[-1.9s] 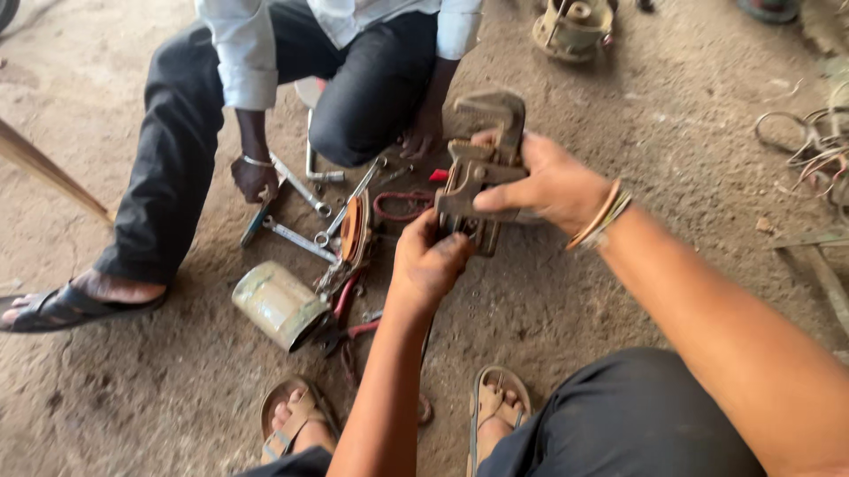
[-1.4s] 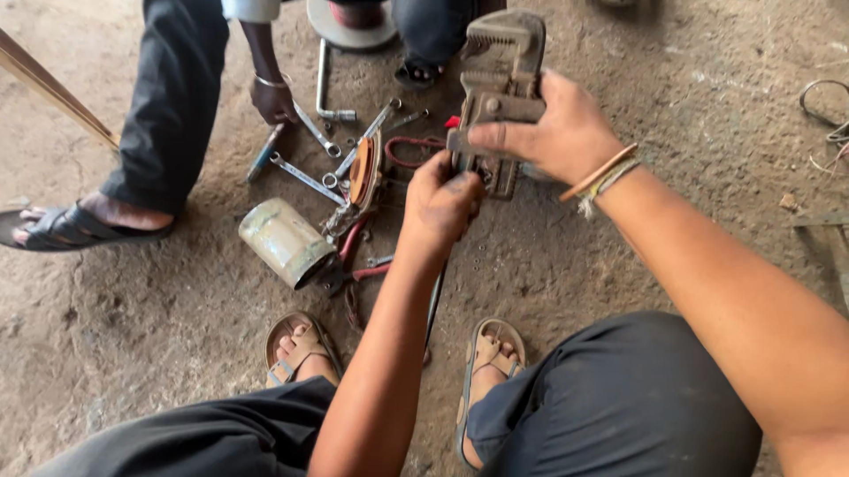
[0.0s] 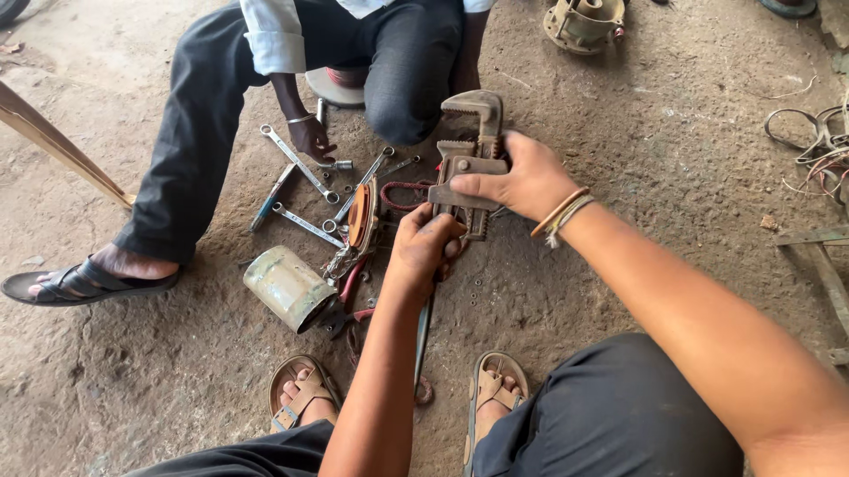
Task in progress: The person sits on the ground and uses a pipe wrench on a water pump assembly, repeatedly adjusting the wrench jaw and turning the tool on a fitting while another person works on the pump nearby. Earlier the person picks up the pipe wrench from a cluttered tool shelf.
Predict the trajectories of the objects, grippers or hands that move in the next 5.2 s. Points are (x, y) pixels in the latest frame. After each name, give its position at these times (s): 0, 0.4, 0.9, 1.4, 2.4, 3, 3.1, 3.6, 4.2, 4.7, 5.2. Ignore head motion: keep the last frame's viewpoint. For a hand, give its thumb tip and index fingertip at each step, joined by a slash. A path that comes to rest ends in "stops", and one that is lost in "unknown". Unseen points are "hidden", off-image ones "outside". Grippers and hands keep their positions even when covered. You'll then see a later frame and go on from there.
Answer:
large rusty pipe wrench: (450, 199) (442, 206) (437, 198) (441, 201) (470, 226) (490, 238) (488, 238) (488, 240) (509, 235) (574, 236) (613, 249)
left hand: (456, 220)/(456, 224) (448, 228)/(451, 231) (440, 203)/(444, 219) (450, 206)/(454, 220) (482, 228)/(485, 250) (498, 240)/(503, 264) (501, 241)/(503, 265) (500, 241)/(503, 266) (525, 239)/(528, 262) (588, 226)/(588, 258) (632, 233)/(627, 268)
right hand: (467, 191)/(485, 157) (460, 194)/(464, 170) (464, 192)/(454, 161) (469, 192)/(467, 152) (487, 214)/(489, 177) (506, 229)/(513, 201) (502, 231)/(500, 201) (503, 234)/(504, 194) (532, 229)/(532, 195) (573, 219)/(580, 203) (628, 227)/(633, 208)

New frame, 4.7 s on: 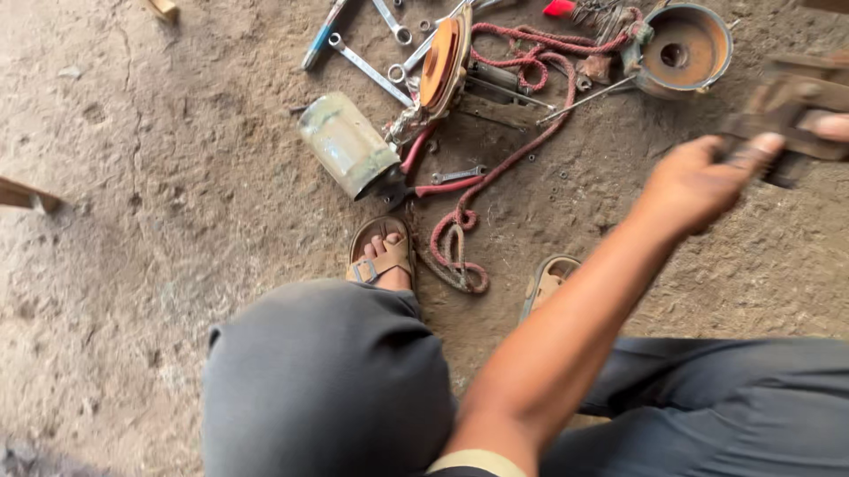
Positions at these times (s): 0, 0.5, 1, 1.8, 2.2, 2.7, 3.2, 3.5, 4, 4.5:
large rusty pipe wrench: (746, 129) (811, 155) (814, 123) (721, 119) (608, 83) (628, 72) (666, 87) (666, 83) (657, 75) (671, 80)
left hand: (806, 115)/(762, 163) outside/(840, 187) outside/(831, 167) (748, 129)/(719, 161) (635, 86)/(618, 119) (657, 82)/(641, 114) (697, 90)/(685, 127) (701, 87)/(682, 111) (686, 80)/(673, 114) (703, 91)/(680, 125)
right hand: (747, 103)/(764, 80) (841, 127)/outside outside (799, 123)/(781, 80) (648, 68)/(662, 34) (673, 56)/(677, 25) (731, 60)/(721, 25) (703, 65)/(734, 25) (730, 59)/(743, 0) (732, 59)/(747, 9)

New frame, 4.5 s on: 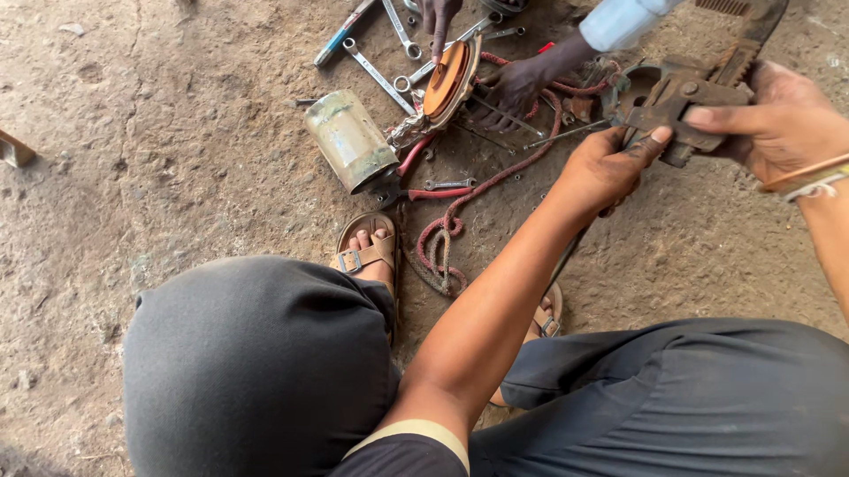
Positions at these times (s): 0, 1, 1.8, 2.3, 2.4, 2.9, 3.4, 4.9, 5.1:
large rusty pipe wrench: (645, 121) (655, 112) (635, 112) (592, 139) (571, 136) (542, 142) stops
left hand: (671, 132)/(649, 160) (689, 124)/(665, 138) (654, 129)/(631, 153) (616, 142)/(597, 169) (600, 134)/(582, 162) (567, 129)/(557, 159) (564, 125)/(554, 155) (558, 143)/(544, 170) (559, 144)/(546, 168)
right hand: (694, 109)/(707, 73) (688, 107)/(717, 69) (671, 116)/(704, 97) (611, 127)/(662, 100) (581, 120)/(629, 94) (549, 124)/(562, 96) (546, 116)/(549, 89) (535, 131)/(561, 106) (548, 126)/(550, 106)

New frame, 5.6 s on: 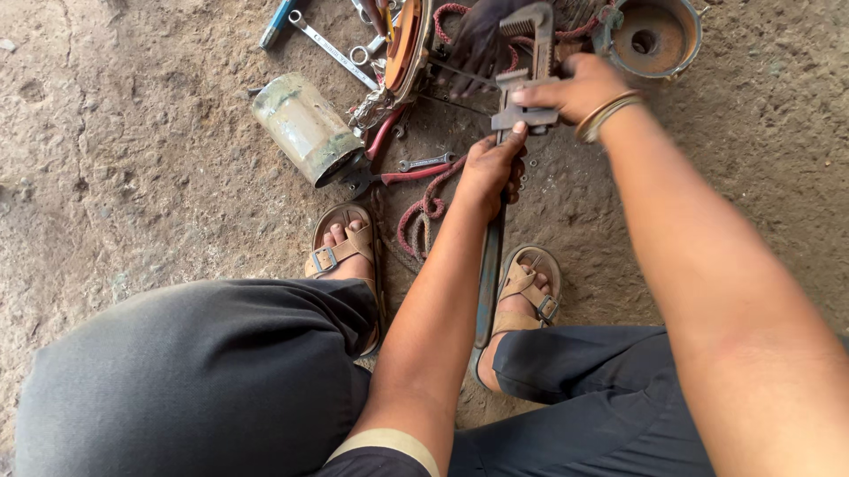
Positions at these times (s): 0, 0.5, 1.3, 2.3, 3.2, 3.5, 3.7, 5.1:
large rusty pipe wrench: (505, 122) (498, 125) (503, 141) (508, 155) (496, 158) (495, 158) (493, 165) (520, 187)
left hand: (531, 108)/(524, 144) (524, 113)/(515, 144) (535, 152)/(521, 150) (515, 180)/(492, 197) (501, 180)/(480, 195) (500, 178)/(482, 194) (499, 183)/(480, 197) (516, 217)/(492, 231)
right hand: (504, 93)/(543, 54) (495, 88)/(502, 72) (500, 111)/(502, 87) (511, 131)/(511, 136) (503, 134)/(511, 129) (504, 133)/(511, 131) (504, 141)/(510, 138) (534, 164)/(549, 163)

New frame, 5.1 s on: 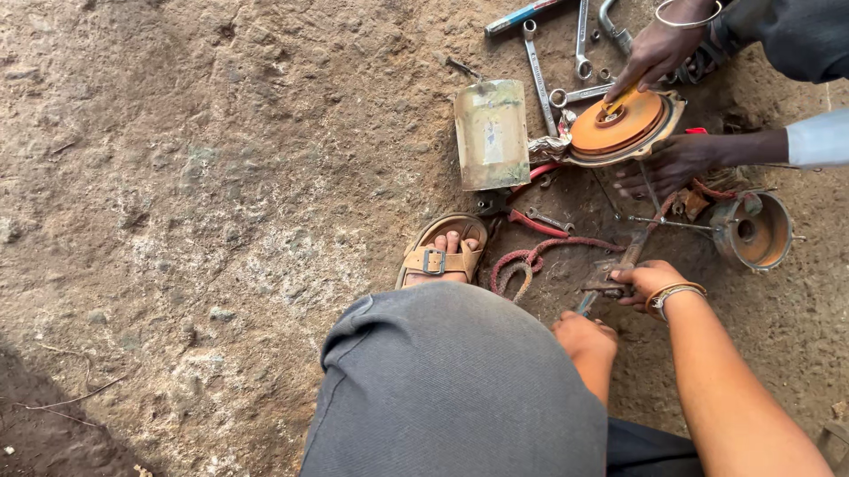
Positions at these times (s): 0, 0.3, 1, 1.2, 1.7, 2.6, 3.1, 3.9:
large rusty pipe wrench: (597, 286) (592, 284) (590, 282) (587, 283) (583, 287) (570, 288) (559, 267) (549, 274)
left hand: (603, 318)/(564, 313) (594, 316)/(557, 309) (594, 314)/(571, 314) (592, 310)/(569, 311) (588, 311)/(562, 312) (574, 316)/(546, 308) (552, 296)/(530, 288) (543, 297)/(521, 288)
right hand: (608, 271)/(615, 275) (606, 271)/(607, 276) (601, 264)/(606, 270) (597, 261)/(605, 262) (600, 260)/(616, 272) (589, 261)/(583, 263) (581, 247)/(584, 244) (582, 258)/(562, 257)

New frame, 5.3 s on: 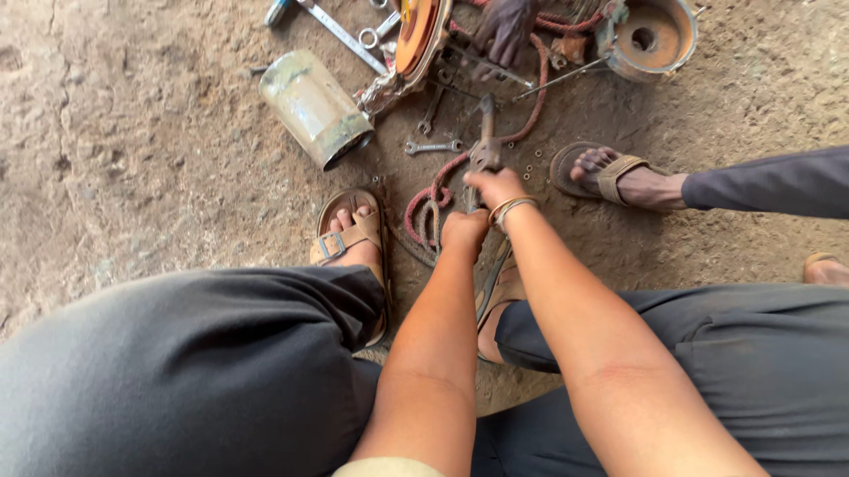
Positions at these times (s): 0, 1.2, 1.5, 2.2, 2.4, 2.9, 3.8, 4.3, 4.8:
large rusty pipe wrench: (483, 163) (480, 173) (480, 173) (478, 183) (479, 181) (461, 163) (476, 167) stops
left hand: (495, 204)/(483, 223) (497, 205)/(471, 221) (489, 212)/(468, 222) (490, 224)/(463, 223) (497, 210)/(478, 222) (486, 205)/(487, 225) (481, 218)/(465, 225) (480, 216)/(471, 221) (480, 215)/(470, 219)
right hand: (459, 164)/(471, 166) (460, 187)/(460, 192) (458, 186)/(463, 189) (469, 188)/(476, 196) (480, 181)/(494, 188) (450, 164)/(468, 171) (457, 167)/(461, 178) (450, 168)/(455, 173) (451, 172)/(457, 179)

